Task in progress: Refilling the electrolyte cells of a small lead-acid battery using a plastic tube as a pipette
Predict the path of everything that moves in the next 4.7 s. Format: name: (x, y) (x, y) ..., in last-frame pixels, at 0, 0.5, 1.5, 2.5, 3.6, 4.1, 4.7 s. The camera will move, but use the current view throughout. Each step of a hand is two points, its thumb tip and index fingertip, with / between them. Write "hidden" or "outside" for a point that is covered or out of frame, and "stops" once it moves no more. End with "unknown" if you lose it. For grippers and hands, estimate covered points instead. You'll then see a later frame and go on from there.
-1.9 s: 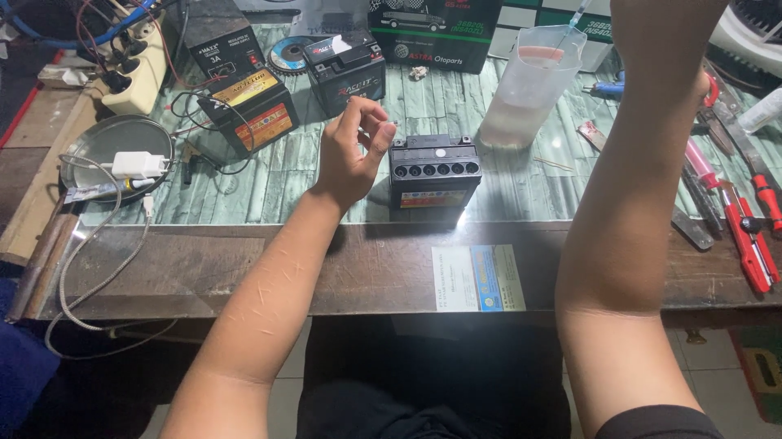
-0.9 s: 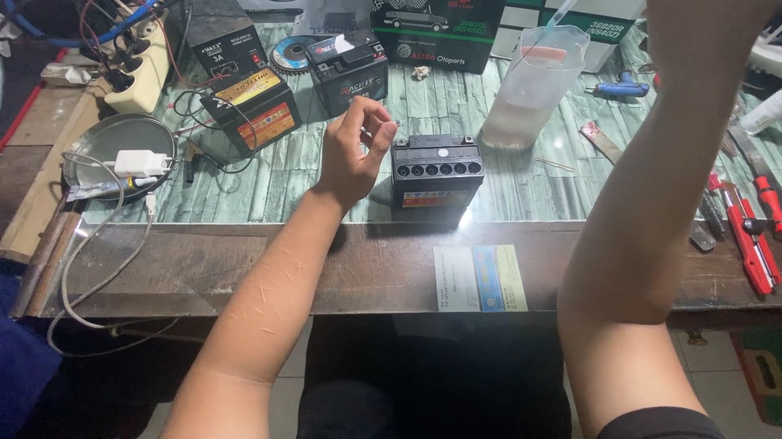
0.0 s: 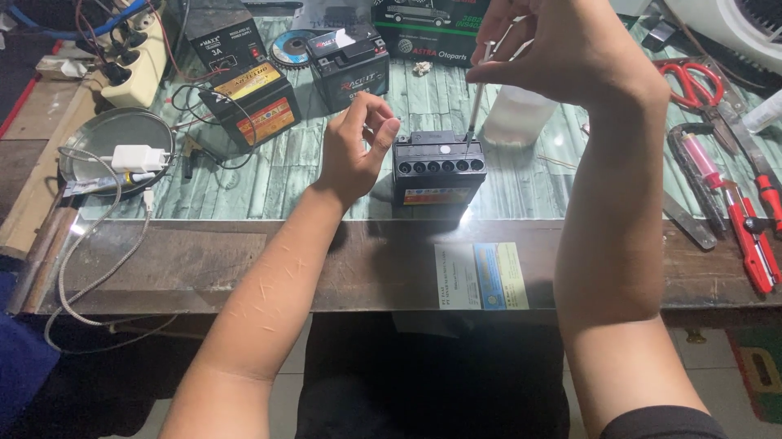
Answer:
small clear plastic syringe with white plunger: (478, 95) (479, 109) (480, 119) (480, 117) (489, 106) (486, 94) (486, 87)
left hand: (395, 121)/(388, 122) (397, 121)/(392, 123) (485, 149)/(482, 137) (483, 147)/(482, 143) (482, 155)/(475, 141) (481, 156)/(469, 141) (479, 154)/(469, 120)
right hand: (468, 81)/(486, 59) (471, 122)/(498, 87) (479, 119)/(481, 118) (500, 89)/(502, 107) (517, 87)/(505, 86) (505, 83)/(506, 76) (493, 76)/(506, 57)

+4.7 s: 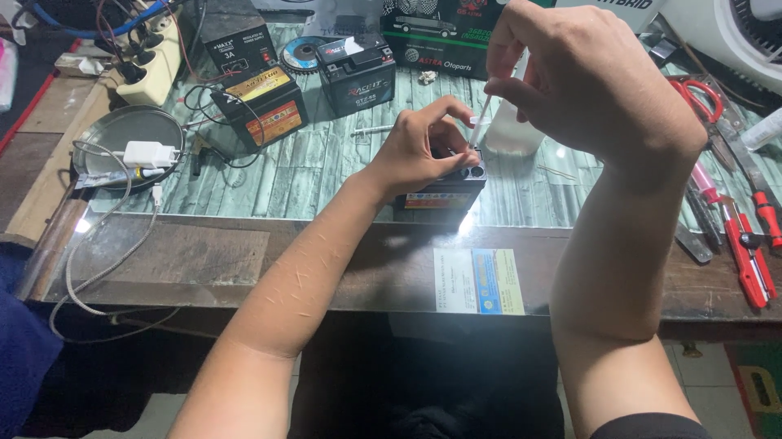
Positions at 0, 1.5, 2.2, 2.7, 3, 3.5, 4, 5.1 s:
small clear plastic syringe with white plunger: (489, 98) (489, 89) (492, 84) (492, 80) (493, 78) (489, 74) (489, 75) (433, 67)
left hand: (480, 163)/(471, 129) (480, 165)/(463, 142) (481, 167)/(465, 142) (481, 165)/(464, 144) (480, 166)/(464, 143) (481, 165)/(464, 152) (481, 165)/(463, 153) (457, 118)/(445, 112)
right hand: (495, 88)/(507, 70) (465, 72)/(512, 52) (473, 66)/(516, 45) (468, 58)/(516, 43) (474, 57)/(517, 42) (469, 50)/(519, 44) (474, 50)/(517, 49) (423, 91)/outside

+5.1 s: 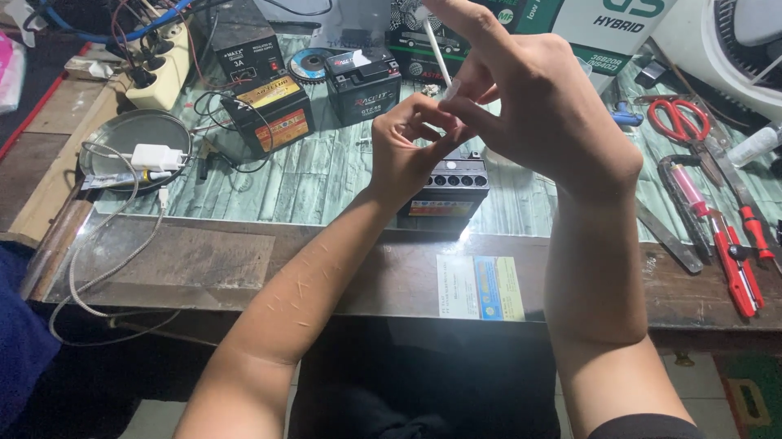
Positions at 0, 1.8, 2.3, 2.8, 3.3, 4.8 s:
small clear plastic syringe with white plunger: (446, 80) hidden hidden (596, 33) (522, 113) (502, 117)
left hand: (467, 129)/(454, 123) (471, 138)/(444, 123) (468, 137)/(444, 130) (465, 132)/(442, 133) stops

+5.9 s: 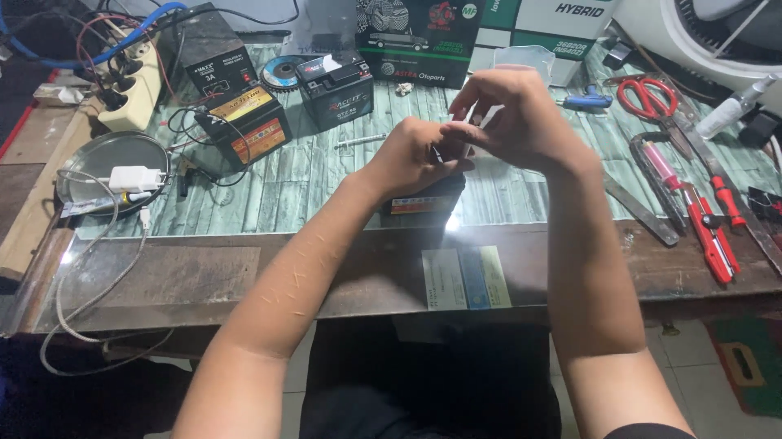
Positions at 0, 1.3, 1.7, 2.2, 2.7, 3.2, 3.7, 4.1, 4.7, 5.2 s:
small clear plastic syringe with white plunger: (467, 122) (469, 136) (471, 133) (469, 132) (464, 135) (476, 142) (469, 135) (479, 138) (474, 133) (471, 136)
left hand: (472, 163)/(444, 165) (463, 164)/(450, 165) (463, 162)/(455, 165) (473, 156)/(473, 147) (473, 116)/(450, 105) (483, 122)/(479, 127) (480, 112)/(459, 112) (477, 114)/(464, 121) (468, 108)/(455, 109) (469, 102)/(454, 109)
right hand: (444, 131)/(459, 119) (467, 114)/(457, 120) (469, 111)/(458, 117) (471, 110)/(457, 117) (450, 143)/(457, 122) (467, 157)/(472, 160) (465, 157)/(469, 158) (478, 147)/(473, 144) (464, 143)/(464, 145) (467, 147)/(462, 143)

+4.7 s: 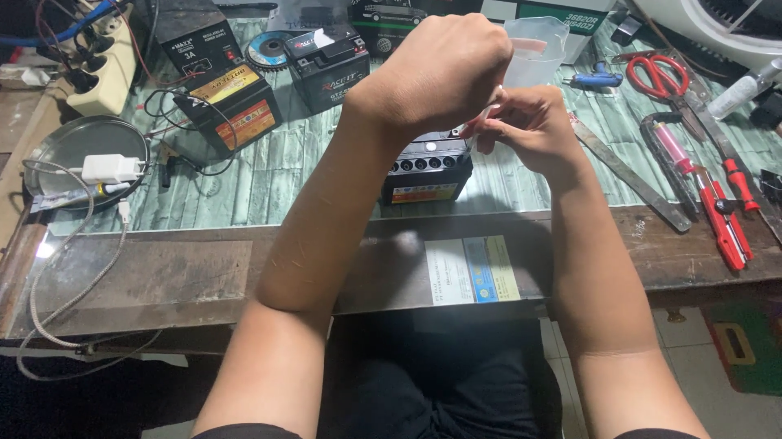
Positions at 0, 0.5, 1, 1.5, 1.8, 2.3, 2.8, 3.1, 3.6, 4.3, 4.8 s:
small clear plastic syringe with white plunger: (485, 115) (482, 118) (483, 112) (487, 110) (488, 110) (489, 113) (496, 108) (496, 109) (497, 108) (510, 80) (503, 95)
left hand: (479, 86)/(465, 87) (481, 79)/(465, 87) (482, 70)/(469, 87) (497, 71)/(512, 65) (499, 67)/(503, 66) (510, 57)/(515, 62) (501, 69)/(497, 77) (486, 89)/(498, 66) (507, 58)/(505, 55) (498, 80)/(528, 42) (474, 112)/(480, 114)

